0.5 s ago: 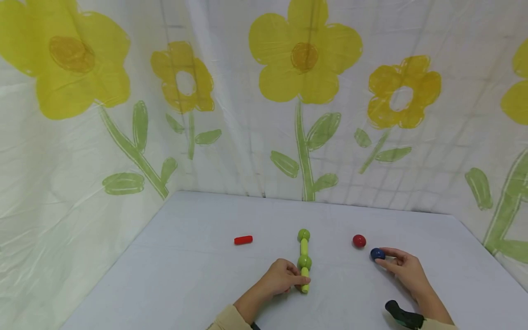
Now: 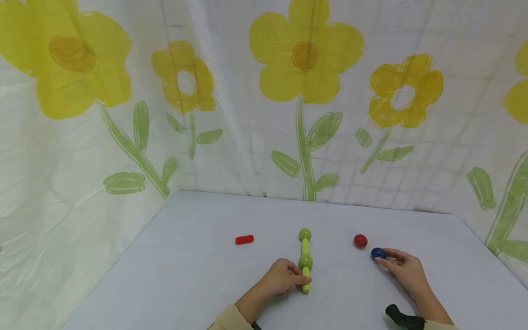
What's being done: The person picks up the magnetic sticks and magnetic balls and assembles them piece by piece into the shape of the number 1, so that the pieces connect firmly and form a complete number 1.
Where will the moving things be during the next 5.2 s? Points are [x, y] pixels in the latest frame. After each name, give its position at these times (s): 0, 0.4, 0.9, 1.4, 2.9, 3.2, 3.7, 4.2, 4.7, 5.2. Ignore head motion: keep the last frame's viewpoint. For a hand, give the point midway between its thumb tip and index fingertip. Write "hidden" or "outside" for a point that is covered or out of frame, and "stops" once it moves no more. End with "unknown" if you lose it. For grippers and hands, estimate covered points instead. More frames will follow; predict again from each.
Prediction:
blue magnetic ball: [378, 254] [375, 255] [366, 261] [362, 263] [336, 273] [328, 277] [319, 286] [318, 290] [314, 297] [306, 297]
right hand: [377, 254] [374, 256] [365, 262] [361, 264] [333, 274] [324, 279] [315, 286] [314, 290] [310, 297] [304, 298]

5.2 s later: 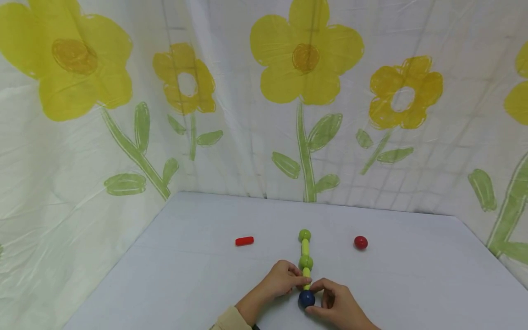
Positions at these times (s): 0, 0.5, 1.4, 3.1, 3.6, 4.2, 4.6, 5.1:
left hand: [304, 282] [305, 281] [276, 249] [238, 240] [239, 241] stops

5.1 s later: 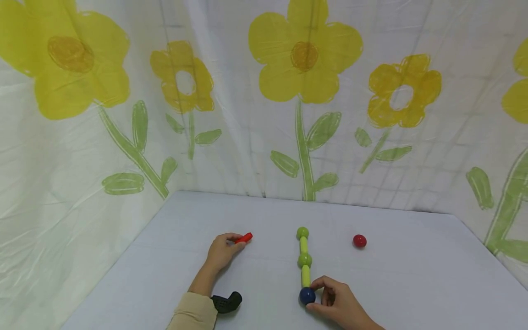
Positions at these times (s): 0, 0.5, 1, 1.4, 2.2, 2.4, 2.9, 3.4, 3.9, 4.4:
blue magnetic ball: [307, 296] [307, 295] [307, 295] [308, 295] [307, 293] [306, 290] [304, 284] [303, 276] [302, 270] [302, 269]
red magnetic stick: [244, 238] [252, 242] [259, 250] [266, 254] [275, 262] [274, 265] [278, 269] [282, 273] [285, 276] [289, 280]
green magnetic ball-and-stick chain: [304, 259] [304, 259] [304, 259] [304, 259] [304, 258] [304, 256] [303, 251] [303, 245] [302, 241] [301, 240]
left hand: [241, 241] [247, 246] [254, 253] [261, 256] [272, 263] [272, 266] [274, 270] [279, 274] [282, 278] [285, 280]

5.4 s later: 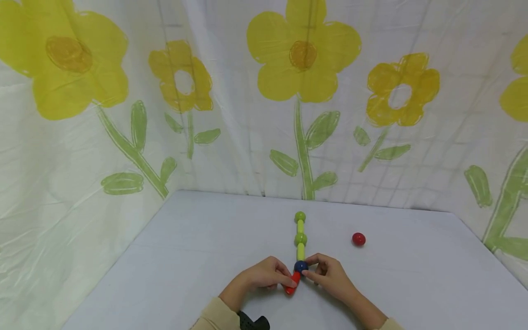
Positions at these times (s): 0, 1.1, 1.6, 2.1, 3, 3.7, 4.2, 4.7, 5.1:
right hand: [300, 268] [300, 268] [301, 267] [312, 255] [351, 236] [355, 238] stops

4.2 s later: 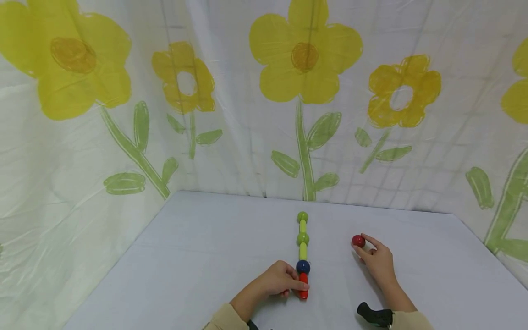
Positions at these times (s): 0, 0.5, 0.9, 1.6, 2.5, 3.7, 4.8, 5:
red magnetic ball: [358, 241] [356, 242] [357, 242] [357, 242] [355, 244] [338, 266] [331, 284] [326, 291]
right hand: [356, 242] [354, 243] [353, 243] [354, 243] [352, 245] [334, 268] [325, 286] [321, 292]

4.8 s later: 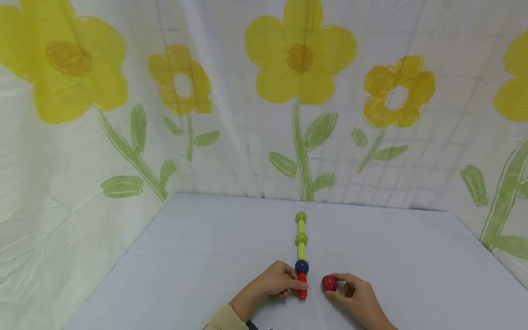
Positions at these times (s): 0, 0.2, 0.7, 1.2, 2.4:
red magnetic ball: [329, 283] [324, 290] [319, 299] [311, 304] [305, 303]
right hand: [324, 286] [320, 292] [314, 298] [307, 304] [302, 304]

